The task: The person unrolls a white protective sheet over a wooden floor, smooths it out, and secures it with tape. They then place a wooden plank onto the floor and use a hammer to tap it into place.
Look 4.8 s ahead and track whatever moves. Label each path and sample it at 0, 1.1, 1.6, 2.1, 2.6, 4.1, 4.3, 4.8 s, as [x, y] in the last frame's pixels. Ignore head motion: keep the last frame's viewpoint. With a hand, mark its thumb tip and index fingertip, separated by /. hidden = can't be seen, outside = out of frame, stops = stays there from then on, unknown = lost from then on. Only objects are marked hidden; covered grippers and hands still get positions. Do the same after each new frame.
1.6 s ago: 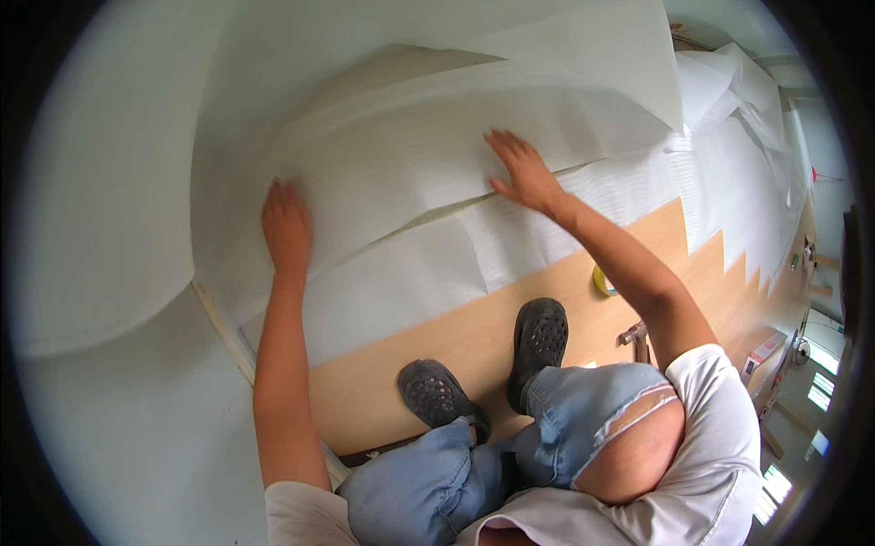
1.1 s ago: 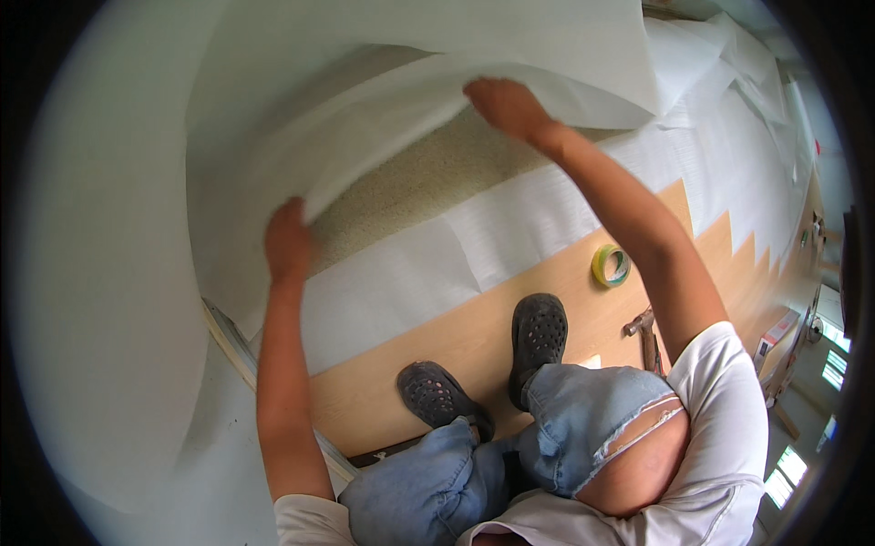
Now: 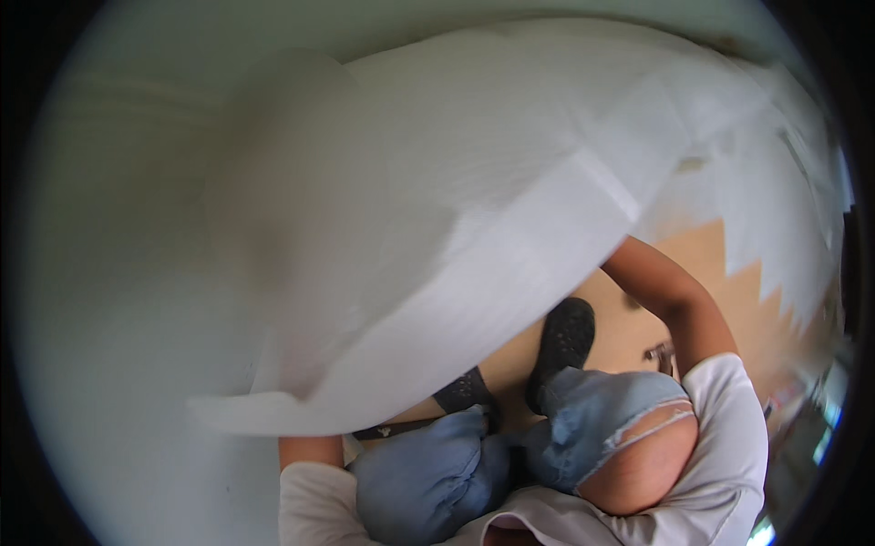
white foam underlay sheet: [479, 205] [369, 79] [442, 83] [434, 112] [400, 115] [467, 104] [467, 102] [461, 106]
left hand: [348, 263]/[339, 244] [360, 212]/[344, 191] [349, 221]/[336, 201] [318, 227]/[294, 212] [303, 233]/[276, 226] [315, 227]/[291, 214] [312, 227]/[287, 214] [304, 233]/[278, 218]
right hand: [530, 193]/[527, 176] [261, 52]/[266, 21] [472, 148]/[457, 118] [491, 122]/[468, 96] [499, 130]/[471, 101] [524, 67]/[518, 48] [500, 37]/[493, 16] [521, 95]/[511, 72]

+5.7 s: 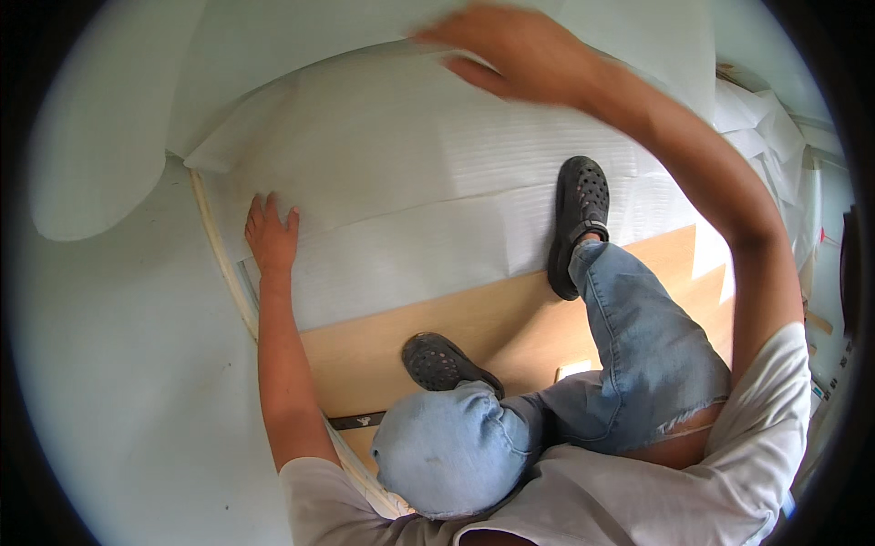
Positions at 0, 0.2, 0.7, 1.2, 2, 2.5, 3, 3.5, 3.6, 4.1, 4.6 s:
white foam underlay sheet: [437, 89] [452, 92] [531, 79] [503, 65] [457, 91] [482, 90] stops
yellow-green tape roll: hidden hidden [624, 283] [663, 210] [532, 40] [507, 125] [460, 170] [477, 186] [476, 191] [443, 186] [436, 182]
left hand: [295, 208]/[270, 191] [309, 176]/[291, 138] [312, 46]/[304, 0] outside [340, 103]/[321, 56] [387, 134]/[389, 126] [462, 186]/[455, 153] [450, 233]/[448, 188] [442, 238]/[440, 194] [389, 219]/[402, 188] [377, 217]/[394, 187]
right hand: [460, 57]/[424, 31] [641, 200]/[636, 183] [612, 308]/[623, 297] [648, 237]/[654, 227] [535, 57]/[533, 47] [542, 162]/[538, 150] [507, 192]/[497, 179] [498, 178]/[479, 137] [497, 187]/[473, 149] [506, 183]/[493, 150] [487, 171]/[489, 157]

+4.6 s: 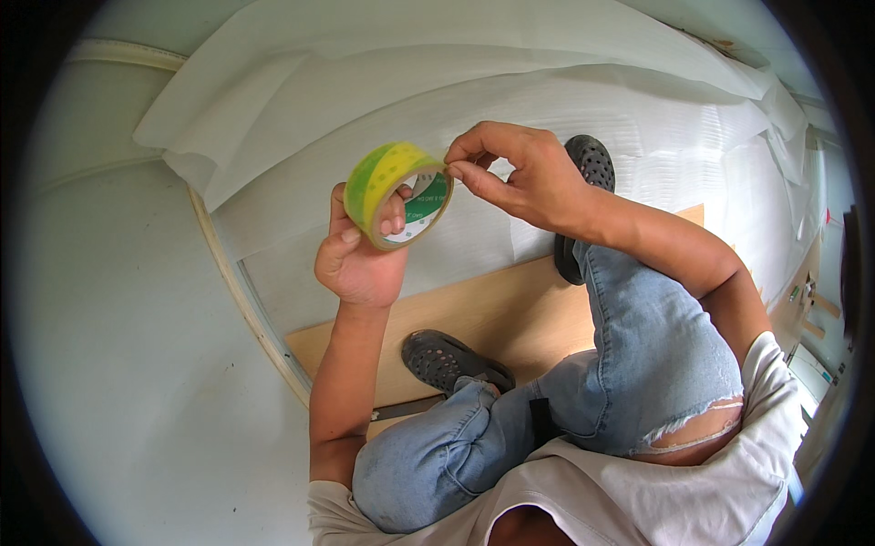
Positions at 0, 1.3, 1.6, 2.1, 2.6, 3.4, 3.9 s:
yellow-green tape roll: [399, 195] [415, 227] [410, 248] [471, 238] [550, 181] [532, 187] [533, 174]
left hand: [347, 235]/[362, 201] [440, 226]/[434, 207] [414, 227]/[404, 228] [321, 257]/[323, 255] [257, 252]/[252, 251] [251, 243]/[247, 241] [252, 251]/[252, 250]
right hand: [455, 174]/[457, 158] [473, 253]/[462, 255] [438, 225]/[427, 194] [484, 258]/[486, 242] [558, 190]/[567, 182] [543, 194]/[553, 184] [532, 182]/[554, 173]

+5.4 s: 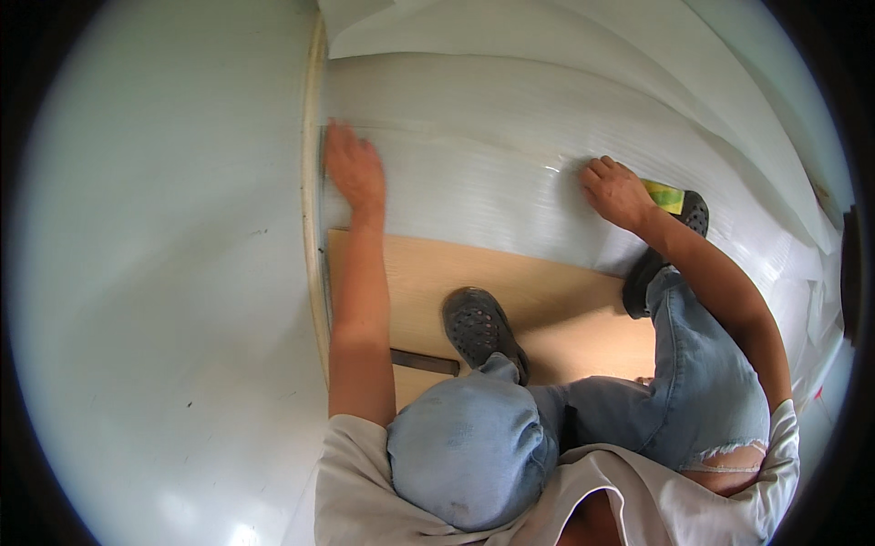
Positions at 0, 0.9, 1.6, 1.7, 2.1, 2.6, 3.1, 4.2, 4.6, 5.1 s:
white foam underlay sheet: [615, 89] [615, 89] [615, 89] [615, 89] [722, 149] [751, 184] [732, 166] [671, 152] [705, 163] [769, 173]
left hand: [366, 140]/[344, 121] [579, 197]/[598, 164] [564, 198]/[589, 166] [559, 202]/[588, 167] [521, 187]/[559, 137] [504, 189]/[540, 131] [504, 181]/[547, 128] [531, 183]/[561, 131] [535, 179]/[564, 131] [547, 179]/[572, 129]
right hand: [592, 190]/[591, 182] [681, 302]/[676, 301] [737, 253]/[736, 247] [749, 241]/[755, 230] [743, 195]/[752, 180] [751, 223]/[760, 212] [771, 225]/[778, 216] [764, 230]/[772, 223] [726, 229]/[738, 214] [677, 202]/[679, 174]

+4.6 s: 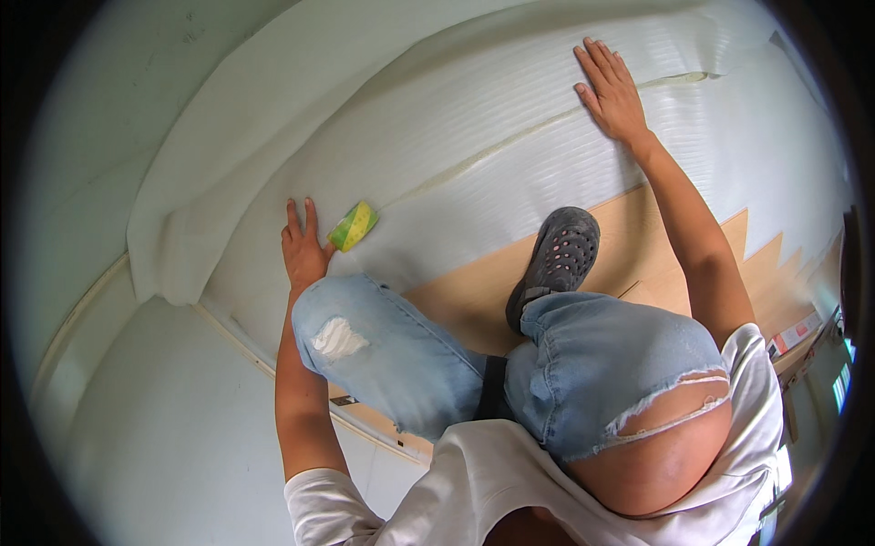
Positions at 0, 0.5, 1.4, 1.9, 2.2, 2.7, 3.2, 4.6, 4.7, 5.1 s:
white foam underlay sheet: [424, 75] outside outside outside outside outside outside hidden hidden hidden
yellow-green tape roll: [353, 225] [353, 225] [726, 99] [728, 76] [747, 87] [770, 92] [769, 97] [764, 91] stops
left hand: [330, 245]/[308, 201] [338, 235]/[310, 194] [330, 234]/[297, 201] [302, 252]/[267, 216] [261, 269]/[244, 236] [656, 29]/outside [654, 42]/[684, 21] unknown
right hand: [577, 81]/[577, 47] [407, 177]/[390, 142] [715, 105]/[732, 103] [716, 78]/[734, 85] [731, 87]/[744, 95] [740, 88]/[746, 98] [740, 89]/[744, 90] [765, 60]/[771, 55] stops

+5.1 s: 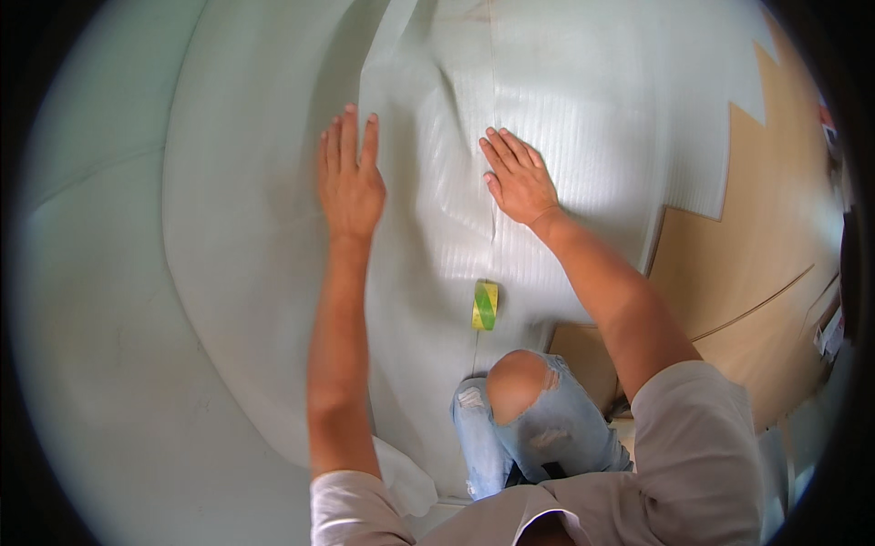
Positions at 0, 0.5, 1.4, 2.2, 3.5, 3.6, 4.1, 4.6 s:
white foam underlay sheet: [335, 205] [321, 144] [318, 163] [337, 80] [364, 100] stops
yellow-green tape roll: [485, 306] [485, 306] [485, 306] [485, 306] [485, 306] [485, 306] [493, 312] [504, 173]
left hand: [358, 156]/[348, 121] [310, 91]/[294, 67] [352, 75]/[330, 50] [396, 43]/[389, 19] outside outside outside outside
right hand: [487, 174]/[483, 141] [492, 180]/[486, 149] [491, 146]/[482, 117] outside outside outside [494, 298]/[515, 304] [519, 168]/[513, 190]

